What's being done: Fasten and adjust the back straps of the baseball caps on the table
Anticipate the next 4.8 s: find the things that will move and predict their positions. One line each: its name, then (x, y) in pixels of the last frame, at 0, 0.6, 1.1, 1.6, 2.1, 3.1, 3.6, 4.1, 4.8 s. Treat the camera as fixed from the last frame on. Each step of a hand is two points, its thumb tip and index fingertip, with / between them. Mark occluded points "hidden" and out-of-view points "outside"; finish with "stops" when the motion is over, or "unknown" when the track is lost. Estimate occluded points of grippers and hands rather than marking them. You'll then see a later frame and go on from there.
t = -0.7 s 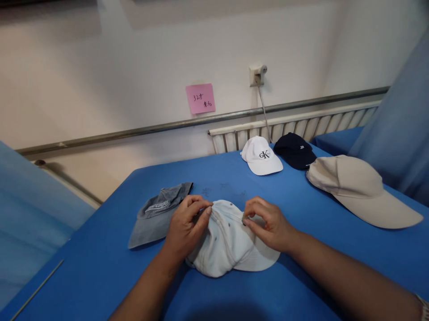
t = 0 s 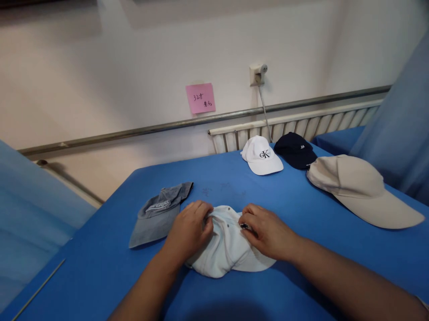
pale blue cap with navy polo logo: (228, 243) (231, 239) (229, 242) (233, 239) (236, 232) (251, 255) (243, 255) (245, 260) (244, 256)
left hand: (209, 219)/(214, 216) (213, 214)/(215, 208) (211, 212)/(211, 204) (216, 221)/(210, 221) (209, 213)/(205, 217) (213, 212)/(213, 209) (208, 213)/(213, 212) (229, 219)/(226, 219) (219, 213)/(221, 212)
right hand: (245, 232)/(240, 228) (255, 223)/(253, 225) (250, 235)/(246, 233) (256, 226)/(253, 224) (259, 231)/(258, 232) (260, 214)/(259, 215) (259, 227)/(259, 230) (246, 226)/(238, 220) (259, 201)/(256, 203)

